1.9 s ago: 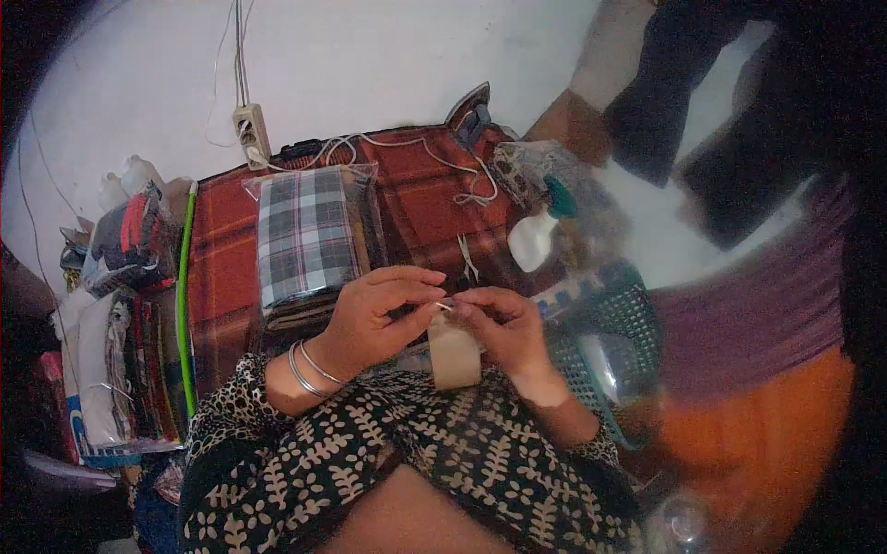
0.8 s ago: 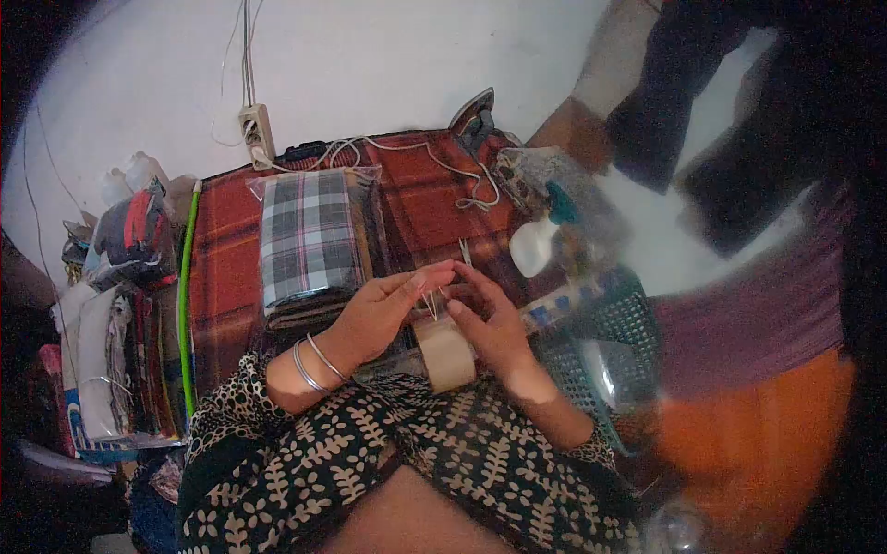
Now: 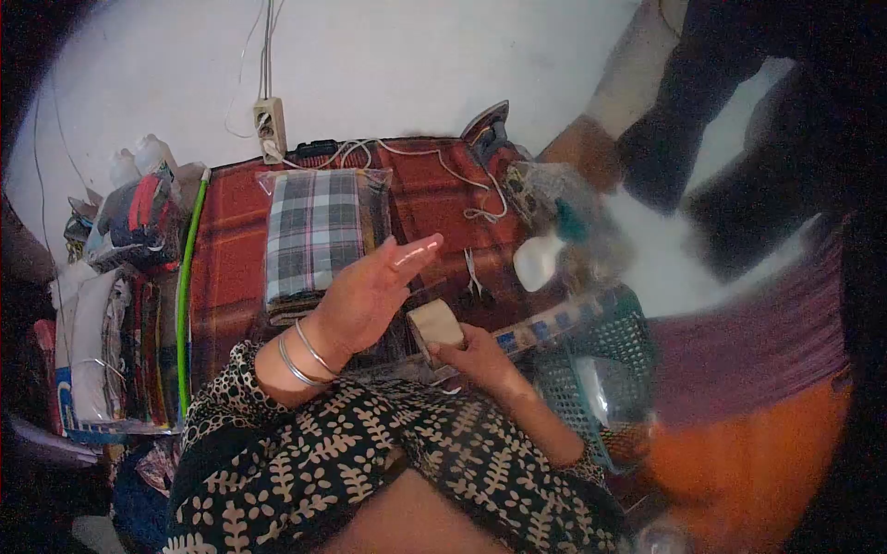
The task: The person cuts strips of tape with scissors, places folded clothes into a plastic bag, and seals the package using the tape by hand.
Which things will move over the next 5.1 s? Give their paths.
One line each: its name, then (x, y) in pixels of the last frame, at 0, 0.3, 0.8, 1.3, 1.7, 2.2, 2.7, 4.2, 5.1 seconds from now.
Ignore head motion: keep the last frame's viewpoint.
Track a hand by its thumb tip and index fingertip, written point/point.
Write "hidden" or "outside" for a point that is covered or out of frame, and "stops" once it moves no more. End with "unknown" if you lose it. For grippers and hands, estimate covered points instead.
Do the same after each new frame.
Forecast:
roll of clear tape: (435, 330) (442, 332) (445, 332) (437, 324) (416, 335) (390, 349) (386, 355) (383, 364) hidden
black-handled scissors: (473, 281) (473, 281) (473, 281) (486, 281) (485, 295) (511, 309) (483, 351) (459, 352) (460, 348)
left hand: (393, 237)/(436, 240) (314, 211)/(418, 222) (302, 220)/(423, 230) (342, 221)/(451, 238) unknown
right hand: (428, 347)/(432, 338) (441, 345)/(442, 340) (446, 345)/(444, 338) (474, 294)/(480, 293) (482, 317)/(501, 311) (523, 337)/(537, 315) (525, 376)/(535, 333) (504, 374)/(510, 333) (503, 373)/(510, 335)

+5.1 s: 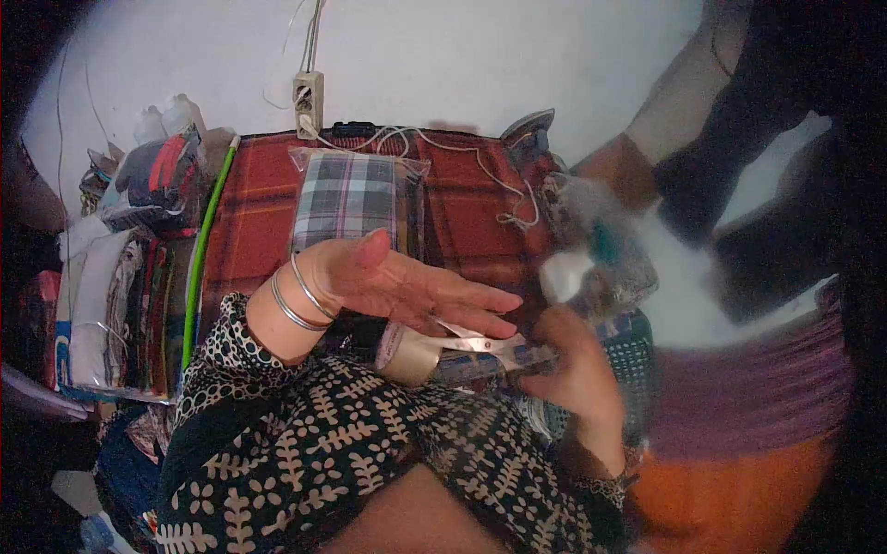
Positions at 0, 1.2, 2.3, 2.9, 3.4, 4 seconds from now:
roll of clear tape: hidden (422, 353) (477, 297) stops
black-handled scissors: (491, 346) (496, 352) (549, 276) stops
right hand: (523, 381)/(536, 343) (517, 378)/(534, 340) (502, 265)/(507, 231) (523, 249)/(527, 235) (509, 269)/(517, 262) (497, 263)/(503, 261)

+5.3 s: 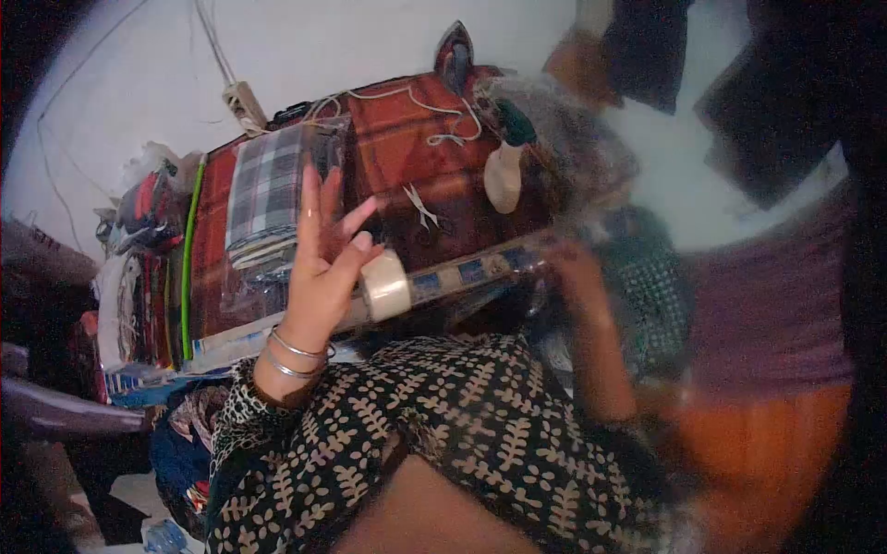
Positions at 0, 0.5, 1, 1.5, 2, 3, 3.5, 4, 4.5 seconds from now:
roll of clear tape: (384, 285) (384, 285) (384, 285) (384, 285) (384, 285) (384, 285) (384, 285) (384, 285) (410, 325)
left hand: (362, 233)/(310, 167) (368, 257)/(329, 189) (406, 290)/(370, 200) (425, 339)/(465, 257) (400, 331)/(416, 227) (424, 343)/(429, 249) (428, 352)/(437, 255) (420, 364)/(442, 250) (373, 357)/(363, 200)
right hand: (542, 254)/(544, 257) (526, 268)/(523, 270) (542, 281)/(553, 284) (460, 305)/(460, 299) (527, 282)/(520, 286) (536, 264)/(529, 264) (540, 280)/(541, 286) (446, 364)/(445, 346) (436, 318)/(426, 307)

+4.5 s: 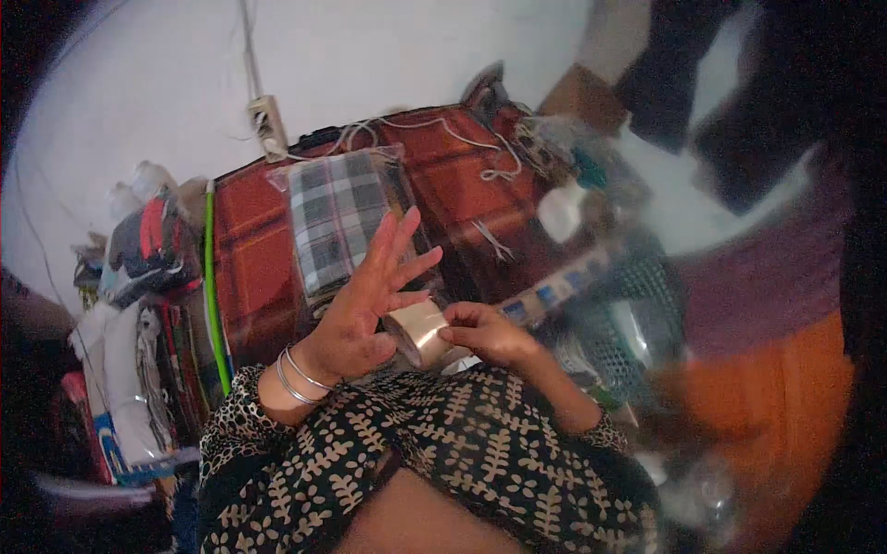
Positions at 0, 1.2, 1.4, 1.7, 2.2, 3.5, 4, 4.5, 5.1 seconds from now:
roll of clear tape: (417, 334) (467, 210) stops
left hand: (388, 344)/(386, 206) (343, 289)/(371, 235) (403, 313)/(357, 230) (306, 317)/(261, 270) (284, 306)/(289, 314) (175, 102)/(169, 85) (261, 175)/(242, 174) (267, 154)/(253, 150) (270, 170)/(259, 181)
right hand: (441, 335)/(430, 325) (378, 249)/(371, 256) (384, 258)/(389, 251) (424, 259)/(433, 228) (472, 269)/(479, 225) (459, 71)/(425, 28) (461, 94)/(438, 41) (419, 101)/(427, 22) (437, 104)/(415, 46)

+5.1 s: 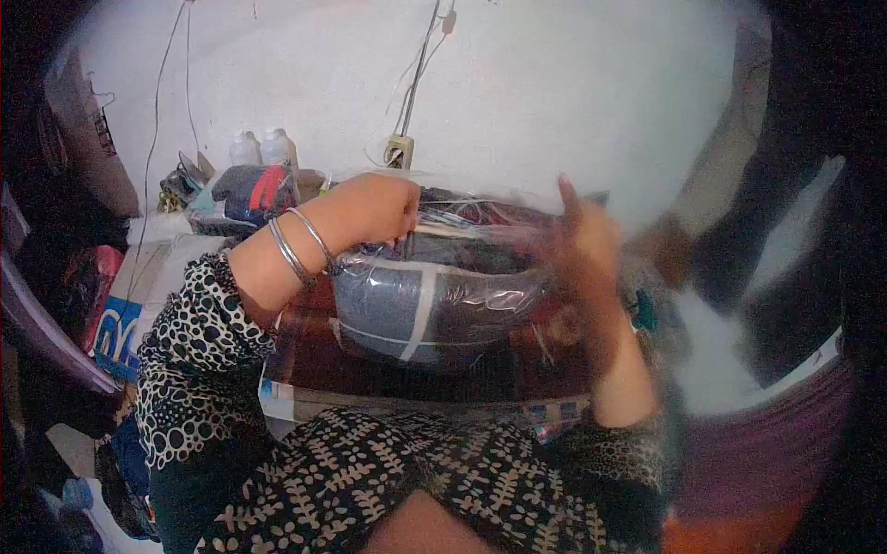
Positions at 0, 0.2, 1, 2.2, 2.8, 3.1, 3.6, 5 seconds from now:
left hand: (418, 222)/(402, 224) (410, 230)/(396, 218) (413, 230)/(419, 201) (462, 294)/(452, 226) (417, 251)/(416, 222) (434, 286)/(427, 233) (376, 250)/(376, 210) (444, 295)/(463, 237)
right hand: (552, 231)/(557, 181) (489, 275)/(489, 221) (472, 282)/(478, 210) (469, 219)/(437, 164) (472, 261)/(471, 209) (467, 256)/(465, 205) (450, 283)/(449, 240) (528, 281)/(559, 249)

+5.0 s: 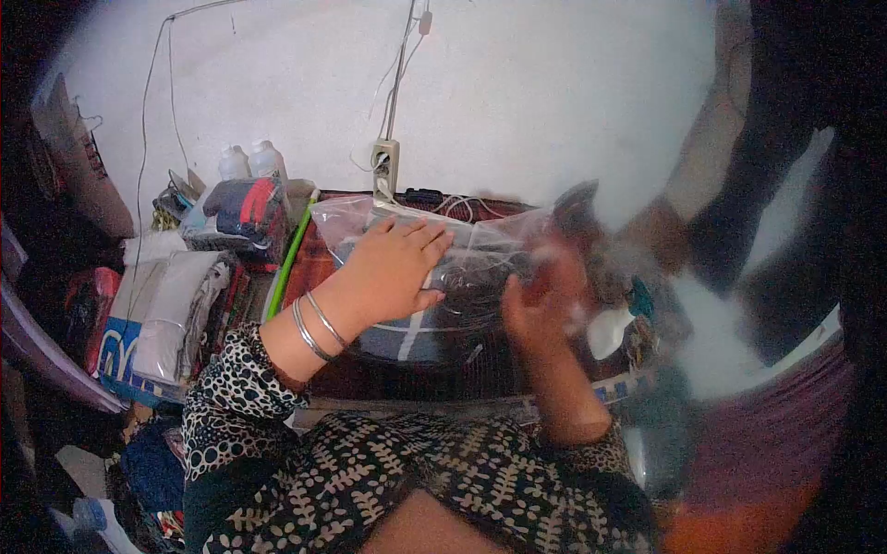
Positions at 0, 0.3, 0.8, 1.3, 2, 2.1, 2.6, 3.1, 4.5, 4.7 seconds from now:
left hand: (433, 294)/(447, 234) (431, 297)/(445, 239) (430, 303)/(447, 243) (427, 302)/(445, 243) (425, 301)/(439, 244) (426, 303)/(438, 245) (422, 310)/(437, 283) (412, 311)/(432, 286) (413, 314)/(438, 290) (414, 315)/(439, 290)
right hand: (517, 273)/(545, 239) (524, 235)/(545, 187) (558, 250)/(552, 216) (556, 230)/(563, 210) (507, 269)/(517, 218) (476, 297)/(470, 254) (495, 275)/(497, 250) (456, 279)/(456, 282) (483, 295)/(454, 290) (484, 297)/(454, 291)

